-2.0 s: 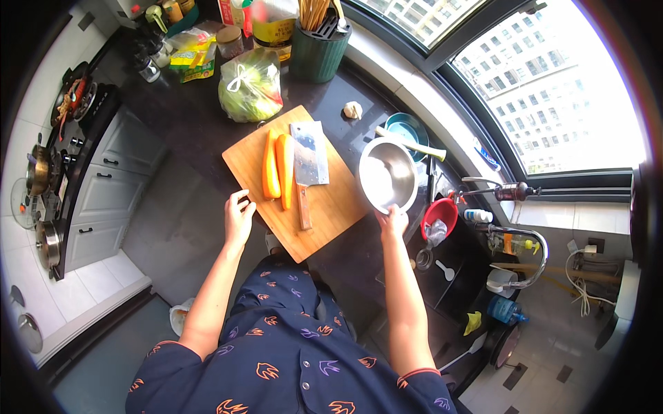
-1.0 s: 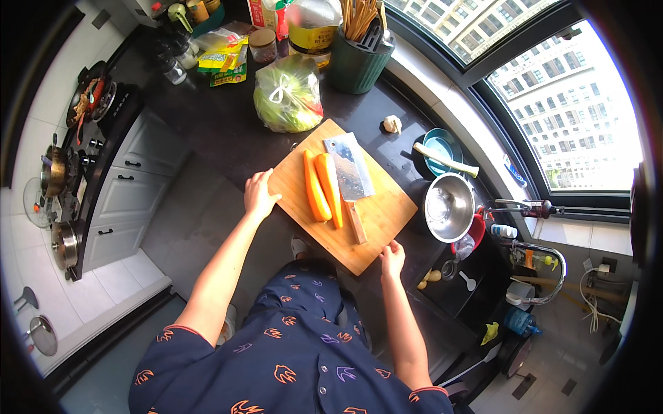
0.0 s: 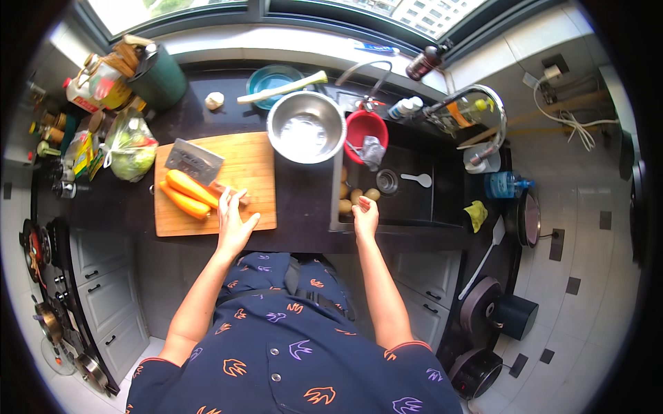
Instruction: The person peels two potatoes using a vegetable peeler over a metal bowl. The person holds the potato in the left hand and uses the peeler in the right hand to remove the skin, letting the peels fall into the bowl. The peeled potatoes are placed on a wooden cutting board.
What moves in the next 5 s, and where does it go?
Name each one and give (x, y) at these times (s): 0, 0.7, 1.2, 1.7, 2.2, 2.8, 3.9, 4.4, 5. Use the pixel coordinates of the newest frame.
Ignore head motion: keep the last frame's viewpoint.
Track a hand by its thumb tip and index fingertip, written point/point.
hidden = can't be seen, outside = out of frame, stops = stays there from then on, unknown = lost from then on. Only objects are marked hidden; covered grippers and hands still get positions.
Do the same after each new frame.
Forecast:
stainless steel bowl: (307, 127) (307, 127) (307, 127) (307, 127) (307, 127) (307, 127) (307, 127) (312, 147) (311, 173)
potato: (372, 195) (368, 198) (374, 193) (321, 210) (315, 209) (308, 193) (301, 214) (278, 194) (307, 196)
metal vegetable peeler: (341, 107) (341, 107) (341, 107) (341, 107) (341, 107) (337, 95) (362, 158) (338, 159) (326, 190)
left hand: (257, 216)/(243, 190) (284, 242)/(269, 221) (296, 244)/(283, 228) (322, 204)/(315, 192) (301, 201)/(309, 194) (293, 185)/(311, 184) (284, 206)/(305, 208) (261, 185)/(288, 188) (293, 177)/(313, 183)
right hand: (354, 206)/(361, 197) (360, 197)/(376, 193) (376, 184)/(375, 191) (346, 190)/(332, 190) (339, 115)/(338, 109) (341, 111)/(345, 104) (340, 171)/(342, 169) (331, 179)/(336, 173) (339, 209)/(342, 206)

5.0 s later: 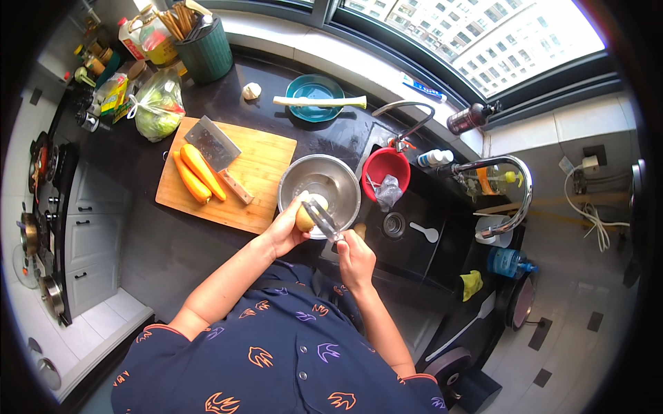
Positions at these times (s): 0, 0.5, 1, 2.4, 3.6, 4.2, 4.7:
potato: (308, 215) (307, 206) (308, 210) (308, 210) (303, 203) (303, 209) (298, 206)
metal vegetable peeler: (323, 220) (309, 221) (314, 222) (311, 218) (308, 212) (315, 198) (338, 200)
left hand: (301, 192)/(319, 204) (295, 190)/(317, 202) (298, 198)/(315, 206) (296, 196)/(315, 206) (291, 194)/(311, 197) (293, 196)/(308, 200) (285, 191)/(307, 199)
right hand: (334, 239)/(338, 237) (317, 235)/(327, 235) (315, 235)/(327, 238) (316, 229)/(330, 235) (318, 226)/(327, 232) (320, 215)/(330, 222) (342, 215)/(352, 223)

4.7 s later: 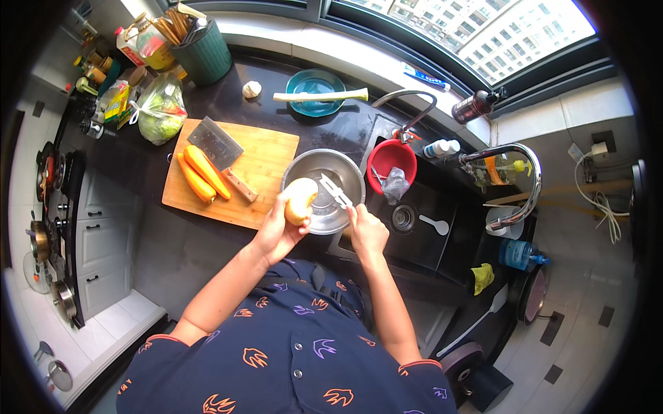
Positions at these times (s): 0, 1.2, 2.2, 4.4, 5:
metal vegetable peeler: (337, 194) (305, 198) (325, 198) (316, 206) (314, 203)
left hand: (285, 187)/(308, 194) (286, 191)/(306, 199) (289, 191)/(313, 202) (309, 217)/(312, 199) (304, 215)/(303, 192)
right hand: (346, 209)/(358, 217) (321, 214)/(330, 215) (337, 214)/(341, 222) (334, 222)/(345, 227) (331, 223)/(335, 229)

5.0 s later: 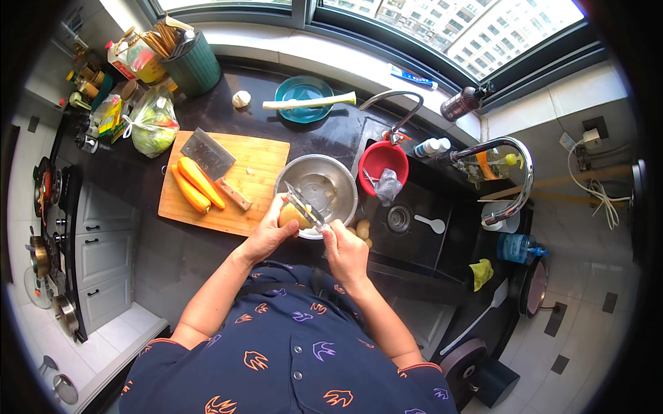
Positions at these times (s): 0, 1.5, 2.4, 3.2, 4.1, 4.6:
metal vegetable peeler: (307, 208) (300, 214) (315, 202) (300, 216) (304, 211) (328, 201)
left hand: (297, 220)/(296, 198) (296, 237)/(300, 205) (293, 212)/(299, 203) (294, 206)/(310, 206) stops
right hand: (324, 228)/(329, 233) (320, 232)/(327, 231) (331, 226)/(331, 230) (314, 237)/(328, 234) (323, 229)/(332, 233) (343, 221)/(350, 230)

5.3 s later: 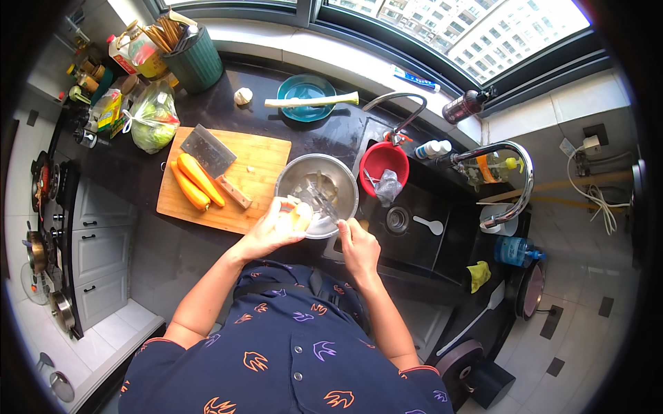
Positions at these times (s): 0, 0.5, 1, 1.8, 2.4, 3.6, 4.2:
potato: (296, 217) (289, 229) (290, 222) (293, 220) (297, 214) (292, 223) (296, 224)
metal vegetable peeler: (323, 203) (310, 211) (305, 211) (305, 214) (299, 212) (315, 205) (310, 205)
left hand: (302, 236)/(297, 206) (296, 244)/(296, 218) (300, 232)/(299, 212) (280, 206)/(302, 206) (288, 203)/(306, 200) (283, 206)/(304, 210) (288, 210)/(305, 212)
right hand: (340, 223)/(346, 234) (327, 223)/(340, 233) (321, 229)/(334, 236) (322, 233)/(331, 238) (314, 233)/(326, 229) (331, 224)/(339, 227) (323, 225)/(337, 230)

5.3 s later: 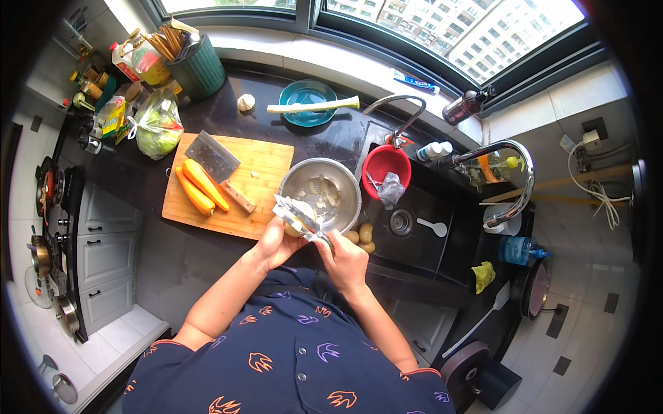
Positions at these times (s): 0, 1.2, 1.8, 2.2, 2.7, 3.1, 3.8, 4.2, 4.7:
metal vegetable peeler: (300, 219) (307, 214) (317, 211) (314, 211) (304, 218) (311, 215) (301, 218) (324, 204) (330, 208)
right hand: (316, 240)/(328, 239) (323, 232)/(335, 236) (329, 230)/(339, 235) (329, 235)/(337, 239) (318, 237)/(333, 238) (328, 238)/(338, 244) (318, 238)/(331, 241) (337, 229)/(346, 238) (342, 228)/(351, 237)

